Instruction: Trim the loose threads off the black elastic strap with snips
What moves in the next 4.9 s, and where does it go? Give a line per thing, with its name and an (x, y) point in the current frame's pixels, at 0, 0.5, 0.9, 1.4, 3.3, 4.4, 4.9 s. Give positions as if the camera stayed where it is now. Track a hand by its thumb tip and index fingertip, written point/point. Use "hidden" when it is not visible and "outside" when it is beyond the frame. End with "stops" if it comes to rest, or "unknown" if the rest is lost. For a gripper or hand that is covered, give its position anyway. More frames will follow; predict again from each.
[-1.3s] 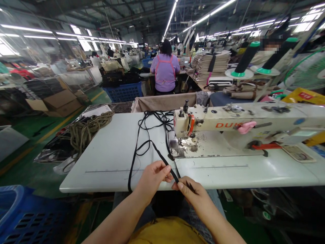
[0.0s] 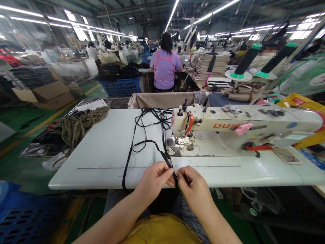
black elastic strap: (170, 167) (169, 168) (168, 168) (168, 169) (160, 165) (161, 173) (156, 168)
thread snips: (187, 180) (190, 181) (187, 181) (190, 177) (181, 180) (184, 179) (176, 197)
left hand: (176, 169)/(171, 176) (173, 165)/(168, 173) (171, 165)/(165, 171) (172, 165)/(165, 172) (170, 169)/(167, 181) (159, 151)/(159, 160) (148, 138)/(149, 146)
right hand: (179, 173)/(178, 180) (182, 173)/(178, 173) (182, 175)/(178, 179) (178, 169)/(177, 175) (172, 177)/(171, 185) (171, 177)/(172, 184) (165, 194)/(168, 203)

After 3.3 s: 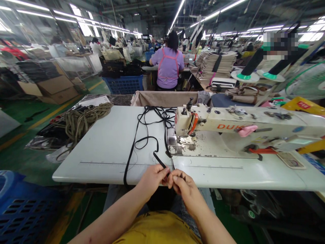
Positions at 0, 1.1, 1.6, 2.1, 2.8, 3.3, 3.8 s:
black elastic strap: (162, 163) (163, 171) (158, 166) (161, 167) (168, 171) (170, 173) (170, 175)
thread snips: (183, 180) (186, 179) (177, 195) (179, 184) (184, 188) (181, 199) (185, 195)
left hand: (172, 167)/(168, 179) (162, 149)/(161, 159) (152, 136)/(152, 144) (159, 147)/(161, 154) (168, 163)/(166, 161) (170, 170)/(166, 168) (173, 177)/(169, 175)
right hand: (174, 176)/(173, 183) (173, 175)/(174, 182) (167, 192)/(168, 200) (167, 175)/(166, 186) (177, 178)/(172, 174) (181, 185)/(175, 179) (177, 183)/(179, 176)

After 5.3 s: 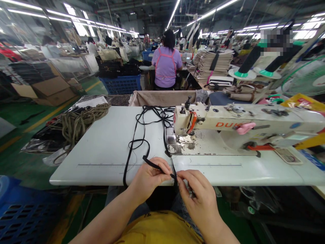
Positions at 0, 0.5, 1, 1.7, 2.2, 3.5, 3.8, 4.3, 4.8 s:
black elastic strap: (171, 175) (161, 168) (159, 165) (168, 171) (170, 173) (164, 165) (164, 166) (164, 165) (167, 172)
thread snips: (191, 192) (179, 194) (192, 183) (187, 183) (187, 181) (176, 176) (176, 176) (176, 178) (179, 180)
left hand: (173, 176)/(169, 175) (175, 175)/(172, 175) (172, 169)/(168, 169) (172, 166)/(173, 172) (170, 166)/(174, 170) (173, 166)/(174, 172) (172, 167)/(173, 172) stops
right hand: (181, 178)/(177, 175) (181, 181)/(174, 174) (183, 174)/(181, 175) (173, 178)/(174, 181) (174, 178)/(174, 179) (181, 178)/(178, 172) (181, 178)/(178, 171) (182, 180)/(178, 174) (178, 183)/(178, 180)

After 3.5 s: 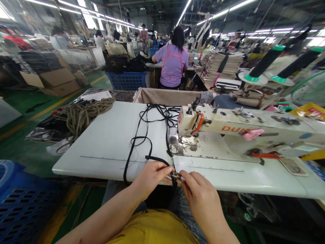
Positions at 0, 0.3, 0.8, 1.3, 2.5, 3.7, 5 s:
black elastic strap: (167, 165) (166, 165) (166, 165) (169, 172) (166, 164) (164, 169) (162, 166)
thread snips: (177, 177) (177, 177) (177, 179) (181, 181) (187, 182) (188, 169) (186, 180)
left hand: (175, 167)/(176, 172) (174, 167)/(175, 173) (175, 167)/(175, 174) (175, 167)/(174, 174) (176, 170)/(176, 175) (163, 154)/(163, 163) (157, 143)/(155, 151)
right hand: (183, 179)/(179, 173) (183, 179)/(180, 172) (183, 181)/(179, 174) (179, 184)/(179, 181) (175, 186)/(175, 193) (175, 170)/(177, 176) (169, 177)/(167, 185)

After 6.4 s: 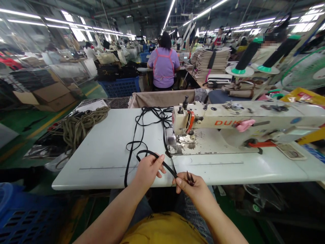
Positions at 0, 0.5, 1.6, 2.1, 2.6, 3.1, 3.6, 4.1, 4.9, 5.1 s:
black elastic strap: (169, 169) (171, 169) (171, 168) (171, 168) (167, 168) (165, 162) (161, 168) (157, 158) (138, 149) (145, 153)
thread snips: (190, 179) (191, 179) (187, 181) (184, 185) (204, 177) (196, 164) (186, 176) (186, 180) (188, 198) (189, 182)
left hand: (166, 154)/(163, 163) (173, 163)/(171, 169) (175, 165)/(173, 179) (175, 164)/(173, 177) (166, 157)/(162, 168) (178, 169)/(181, 177) (157, 150)/(159, 160) (167, 158)/(162, 170) (130, 128)/(132, 136) (145, 133)/(145, 143)
right hand: (175, 177)/(175, 183) (177, 176)/(175, 181) (180, 175)/(180, 182) (182, 179)/(175, 175) (192, 170)/(190, 173) (182, 161)/(184, 164) (179, 176)/(177, 178) (174, 182)/(175, 192) (177, 198)/(178, 203) (175, 182)/(174, 186)

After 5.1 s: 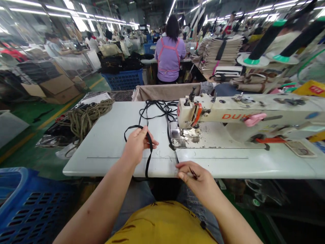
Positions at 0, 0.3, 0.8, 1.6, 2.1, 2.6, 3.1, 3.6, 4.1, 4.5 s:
black elastic strap: (151, 144) (161, 154) (160, 157) (171, 156) (175, 160) (177, 161) (172, 158) stops
thread snips: (193, 174) (177, 165) (194, 180) (193, 168) (189, 178) (189, 183) (189, 181) (190, 183) (193, 179) (188, 175)
left hand: (151, 124)/(151, 135) (162, 131)/(161, 143) (140, 123)/(142, 131) (168, 139)/(167, 148) (178, 156)/(174, 155) (177, 156)/(175, 156) (183, 160)/(179, 160) stops
right hand: (179, 173)/(179, 177) (166, 166)/(160, 161) (180, 181)/(180, 188) (177, 167)/(177, 173) (185, 168)/(180, 163) (187, 171)/(181, 166) (186, 169)/(182, 165) (184, 171)/(181, 163) (187, 168)/(182, 163) (187, 168)/(184, 166)

